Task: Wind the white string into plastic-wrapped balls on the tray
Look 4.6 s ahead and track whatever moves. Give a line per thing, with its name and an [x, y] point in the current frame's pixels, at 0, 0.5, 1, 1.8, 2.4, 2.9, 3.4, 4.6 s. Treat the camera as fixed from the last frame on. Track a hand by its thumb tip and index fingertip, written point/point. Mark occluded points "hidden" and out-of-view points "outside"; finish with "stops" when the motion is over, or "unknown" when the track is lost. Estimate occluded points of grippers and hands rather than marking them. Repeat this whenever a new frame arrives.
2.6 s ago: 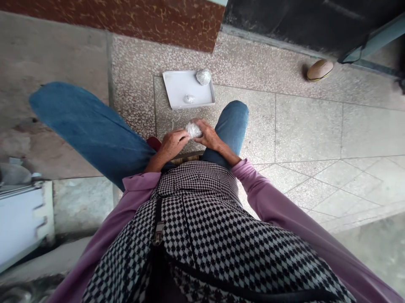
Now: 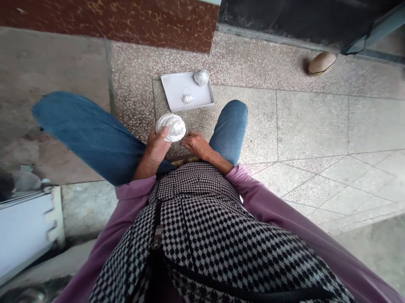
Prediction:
large white string ball: [171, 128] [180, 136] [183, 139] [184, 142] [173, 130] [166, 129] hidden [180, 137]
small white string ball: [187, 98] [187, 98] [187, 98] [187, 98] [178, 112] [189, 146] hidden hidden
left hand: [170, 126]/[174, 123] [179, 132]/[181, 130] [186, 137]/[184, 135] [183, 140]/[183, 136] [181, 134]/[169, 125] [152, 123]/[163, 125] unknown
right hand: [175, 145]/[184, 149] [180, 131]/[193, 138] [172, 125]/[189, 131] [173, 119]/[189, 130] [173, 140]/[183, 148] [168, 125]/[183, 137] [170, 120]/[185, 131] [164, 115]/[186, 127]

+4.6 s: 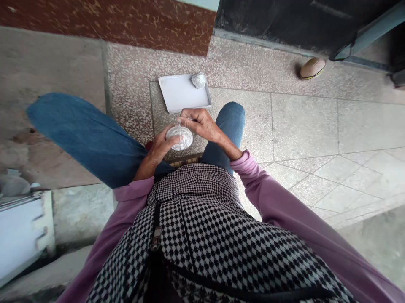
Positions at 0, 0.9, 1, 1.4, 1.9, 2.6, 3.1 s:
large white string ball: [179, 138] [175, 134] [172, 132] [170, 130] [182, 140] [176, 135] [179, 138]
left hand: [182, 137]/[179, 131] [176, 132]/[175, 128] [172, 130]/[171, 124] [180, 135]/[166, 123] [181, 141]/[182, 134] [180, 136]/[173, 128] [177, 139]/[179, 128]
right hand: [164, 116]/[185, 128] [169, 112]/[185, 128] [169, 117]/[185, 133] [165, 133]/[183, 143] [167, 120]/[187, 129] [170, 128]/[186, 138] [168, 120]/[188, 131]

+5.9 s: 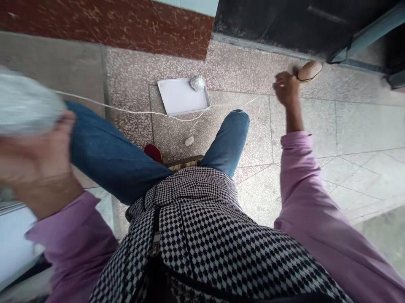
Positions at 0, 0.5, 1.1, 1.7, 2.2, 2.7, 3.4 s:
large white string ball: hidden [161, 126] [183, 142] [169, 131] [180, 139] [167, 129] [165, 127]
right hand: [266, 68]/[261, 79] [162, 121]/[171, 133] [170, 118]/[187, 127] [170, 150]/[183, 157] [168, 115]/[187, 128] [164, 149]/[181, 155] [163, 124]/[181, 136]

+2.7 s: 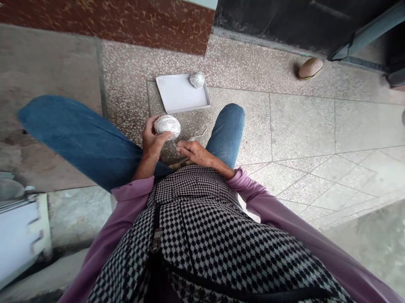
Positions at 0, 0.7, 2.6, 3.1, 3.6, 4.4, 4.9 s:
large white string ball: [167, 127] [165, 126] hidden [161, 112] [181, 131] [185, 137] [174, 124]
left hand: [173, 132]/[160, 119] [159, 126]/[162, 121] unknown
right hand: [164, 148]/[182, 154] [163, 123]/[181, 134] [270, 89]/[264, 92] [165, 116]/[170, 133] [172, 117]/[188, 124] [170, 114]/[184, 122] [180, 135]/[184, 142]

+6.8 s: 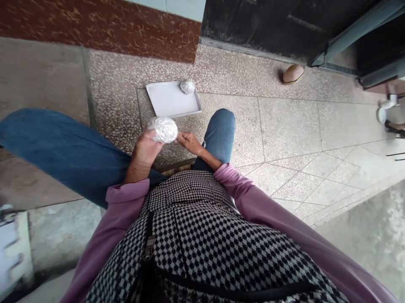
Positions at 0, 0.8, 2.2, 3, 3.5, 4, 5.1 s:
large white string ball: [163, 130] [173, 136] [157, 130] [155, 126] [175, 139] [178, 140] [160, 130]
left hand: [157, 128]/[158, 122] [167, 136]/[168, 129] [164, 128]/[145, 124] [154, 123]/[145, 122] [168, 137]/[167, 129] [176, 145]/[173, 132] [166, 133]/[152, 123]
right hand: [165, 131]/[178, 143] [166, 115]/[182, 128] [158, 153]/[172, 160] [157, 150]/[171, 158] [162, 110]/[178, 125] [171, 135]/[179, 141] [158, 145]/[174, 155]

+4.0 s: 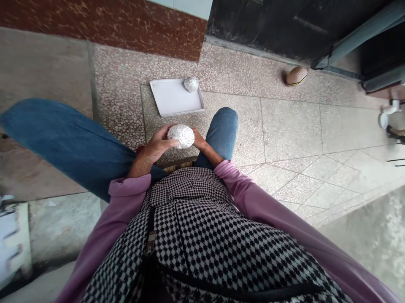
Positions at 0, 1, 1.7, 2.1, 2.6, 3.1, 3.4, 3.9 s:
large white string ball: [181, 136] [163, 126] [160, 122] [179, 136] [162, 125] [173, 129] [163, 124] [174, 131]
left hand: [179, 141]/[176, 128] [169, 129]/[155, 119] [160, 120]/[156, 114] [173, 136]/[176, 130] [166, 123]/[155, 119] [167, 128]/[171, 123] [164, 120]/[154, 119] [167, 131]/[169, 125]
right hand: [174, 132]/[182, 138] [161, 140]/[177, 151] [161, 141]/[173, 152] [167, 102]/[186, 120] [160, 138]/[175, 147] [170, 115]/[183, 128] [160, 138]/[174, 148] [169, 109]/[185, 123]

